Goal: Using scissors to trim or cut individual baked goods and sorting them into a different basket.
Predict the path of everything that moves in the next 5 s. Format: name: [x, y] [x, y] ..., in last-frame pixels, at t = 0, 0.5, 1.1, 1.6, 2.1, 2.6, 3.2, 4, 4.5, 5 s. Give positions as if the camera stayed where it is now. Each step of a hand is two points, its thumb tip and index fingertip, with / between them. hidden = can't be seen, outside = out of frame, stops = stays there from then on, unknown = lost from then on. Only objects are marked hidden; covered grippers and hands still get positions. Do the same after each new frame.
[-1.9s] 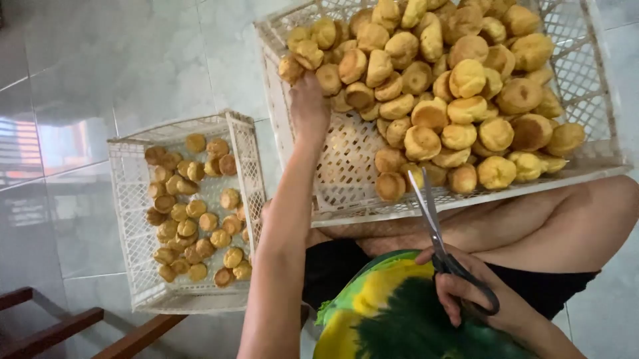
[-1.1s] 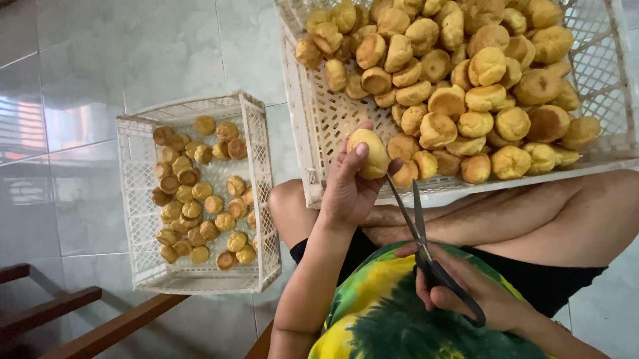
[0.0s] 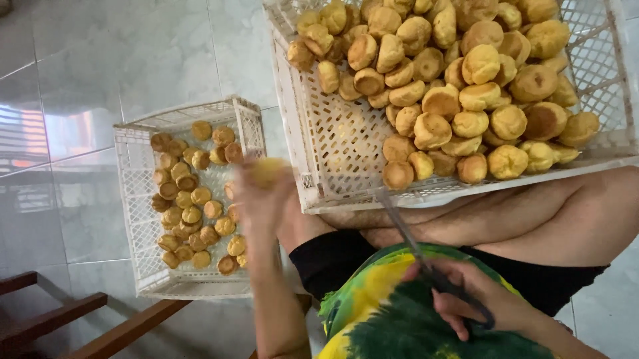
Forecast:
black-handled scissors: [423, 261] [438, 239] [418, 249] [416, 246] [415, 247] [449, 237] [436, 247] [420, 252] [418, 247] [433, 258]
golden puff pastry: [266, 172] [204, 225] hidden hidden hidden hidden hidden hidden hidden hidden
golden puff pastry: [327, 77] [339, 106] [356, 150] [383, 181] [377, 187] [292, 183] [214, 178] stops
golden puff pastry: hidden hidden hidden [357, 132] [357, 132] [357, 132] [367, 140] [366, 168] [377, 183] [182, 225]
golden puff pastry: [368, 82] [368, 82] [368, 82] [368, 82] [368, 82] [368, 82] [368, 82] [368, 82] [368, 82] [347, 100]
left hand: [293, 175]/[257, 155] [334, 71]/[325, 59] [356, 145]/[356, 121] [386, 180]/[386, 153] [385, 189]/[382, 163] [263, 176]/[207, 162] [369, 141]/[373, 118] [373, 165]/[369, 137] [395, 192]/[386, 159] [342, 132]/[350, 93]
right hand: [436, 300]/[407, 279] [437, 270]/[415, 244] [424, 285]/[392, 248] [426, 279]/[396, 233] [420, 278]/[397, 258] [453, 256]/[425, 243] [433, 275]/[413, 250] [424, 290]/[397, 257] [417, 275]/[399, 257] [410, 284]/[410, 244]

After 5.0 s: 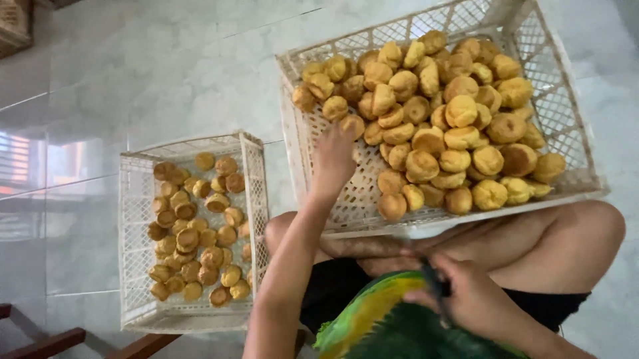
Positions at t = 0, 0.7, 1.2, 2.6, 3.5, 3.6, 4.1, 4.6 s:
black-handled scissors: [429, 274] [447, 246] [419, 261] [432, 241] [415, 249] [415, 253] [416, 256] [417, 248]
golden puff pastry: [350, 127] [366, 169] [364, 172] [204, 226] stops
golden puff pastry: [334, 108] [334, 108] [334, 108] [354, 103] [363, 154] [363, 156] [362, 167] [387, 192]
left hand: [342, 157]/[350, 123] [355, 168]/[356, 148] [359, 169]/[360, 147] [370, 123]/[345, 112] [350, 155]/[357, 141] [349, 155]/[356, 140] [356, 163]/[361, 146] [392, 196]/[393, 175]
right hand: [408, 300]/[407, 262] [457, 287]/[419, 239] [433, 303]/[396, 273] [427, 269]/[411, 244] [424, 284]/[395, 251] [423, 288]/[393, 259] [424, 291]/[393, 265] [434, 271]/[397, 254]

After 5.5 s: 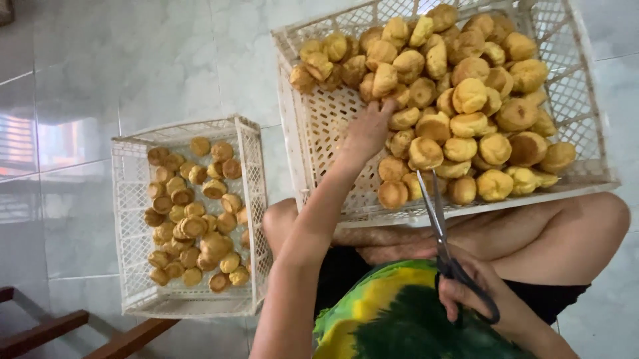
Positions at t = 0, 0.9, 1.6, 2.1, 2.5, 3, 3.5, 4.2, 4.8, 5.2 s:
black-handled scissors: [443, 253] [429, 259] [428, 255] [442, 261] [445, 258] [419, 263] [421, 255] [442, 250] [441, 239] [448, 247]
golden puff pastry: hidden [378, 156] [406, 197] [204, 175] [163, 184] hidden hidden hidden hidden hidden
golden puff pastry: hidden hidden [374, 153] [374, 153] [368, 161] [362, 171] [393, 204] [196, 228] stops
golden puff pastry: [353, 70] [353, 70] [353, 70] [353, 70] [353, 70] [353, 70] [353, 70] [353, 70] [353, 70] [357, 107]
left hand: [381, 122]/[390, 106] [378, 154]/[369, 127] [405, 199]/[405, 175] [259, 195]/[197, 178] [377, 152]/[378, 149] [366, 172]/[366, 145] [402, 210]/[403, 182] [353, 130]/[341, 98] [364, 88]/[350, 90] [358, 102]/[347, 107]
right hand: [441, 281]/[420, 258] [432, 293]/[408, 258] [432, 282]/[407, 253] [443, 284]/[417, 262] [433, 280]/[420, 252] [426, 300]/[397, 258] [426, 278]/[400, 251] [443, 264]/[416, 249] [436, 261]/[416, 244] [443, 271]/[422, 252]

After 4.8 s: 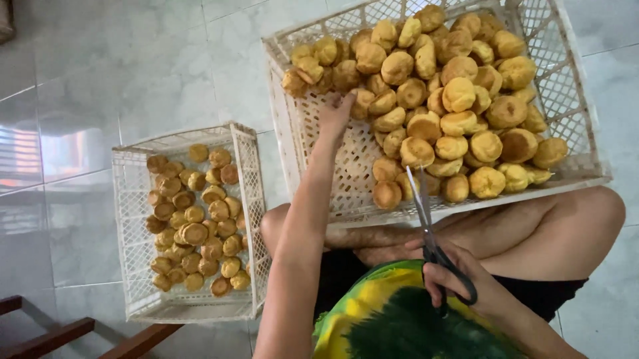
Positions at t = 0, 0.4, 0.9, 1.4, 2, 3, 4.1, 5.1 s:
black-handled scissors: [430, 242] [438, 249] [391, 269] [391, 272] [395, 263] [429, 257] [401, 260] [427, 256]
golden puff pastry: [345, 75] [344, 115] [317, 190] [320, 193] [360, 210] [204, 236] stops
golden puff pastry: hidden [351, 127] [351, 127] [351, 127] [351, 127] [357, 131] [370, 207] [192, 189]
golden puff pastry: hidden hidden [347, 100] [347, 100] [347, 100] [347, 100] [347, 100] [352, 143]
left hand: [352, 95]/[339, 97] [347, 109]/[337, 114] [324, 174]/[330, 151] [328, 177]/[328, 158] [374, 206]/[365, 184] [363, 144]/[356, 123] [376, 206]/[374, 187] [353, 154]/[344, 137]
right hand: [426, 264]/[407, 248] [434, 274]/[414, 255] [397, 306]/[369, 270] [394, 306]/[375, 274] [406, 283]/[379, 256] [428, 277]/[407, 262] [407, 282]/[382, 263] [422, 274]/[406, 258]

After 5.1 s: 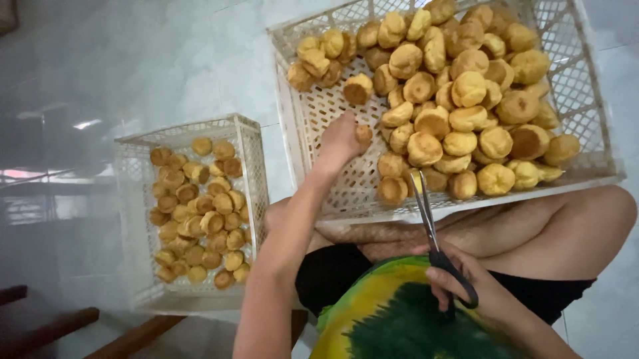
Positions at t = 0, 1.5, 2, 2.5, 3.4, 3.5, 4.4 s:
black-handled scissors: [435, 250] [420, 260] [428, 262] [448, 258] [421, 262] [421, 258] [442, 260]
golden puff pastry: [361, 135] [389, 207] [250, 193] [192, 192] stops
golden puff pastry: [357, 90] [357, 90] [357, 90] [366, 84] [373, 171] [381, 182] hidden
left hand: [362, 146]/[353, 128] [393, 211]/[392, 182] [279, 199]/[242, 188] [383, 88]/[341, 71] [375, 164]/[376, 138] [386, 179]/[388, 149] [258, 189]/[207, 173]
right hand: [430, 269]/[413, 252] [429, 288]/[397, 258] [438, 294]/[410, 274] [445, 281]/[425, 257] [421, 297]/[397, 261] [423, 293]/[397, 256] [445, 284]/[419, 263]

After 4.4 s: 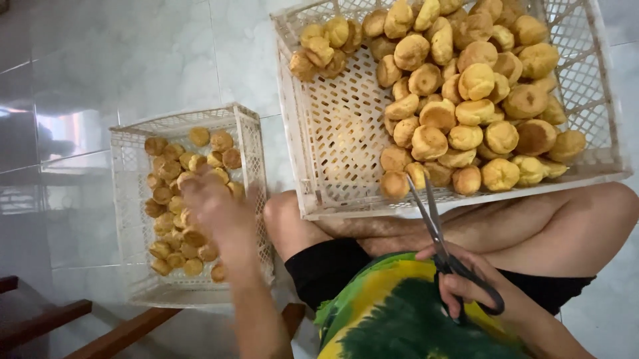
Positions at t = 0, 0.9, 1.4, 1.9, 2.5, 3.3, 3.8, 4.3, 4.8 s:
black-handled scissors: [441, 253] [414, 256] [414, 253] [412, 255] [430, 252] [416, 256] [416, 259] [417, 254] [419, 251]
golden puff pastry: [401, 108] [357, 157] [381, 190] [375, 190] [171, 269] stops
golden puff pastry: [406, 132] [406, 132] [406, 132] [406, 132] [406, 132] [355, 160] [364, 166] [375, 178] [388, 197]
left hand: [254, 183]/[202, 167] [356, 151]/[356, 127] [386, 186]/[382, 161] [382, 194]/[377, 164] [371, 135]/[383, 122] [345, 175]/[349, 134] [358, 163]/[359, 141] [375, 178]/[379, 152] [389, 207]/[389, 173]
right hand: [444, 277]/[418, 256] [421, 290]/[389, 258] [421, 281]/[390, 251] [410, 280]/[396, 264] [430, 273]/[408, 257] [416, 291]/[393, 258] [419, 297]/[395, 261] [421, 285]/[396, 258] [445, 272]/[397, 260]

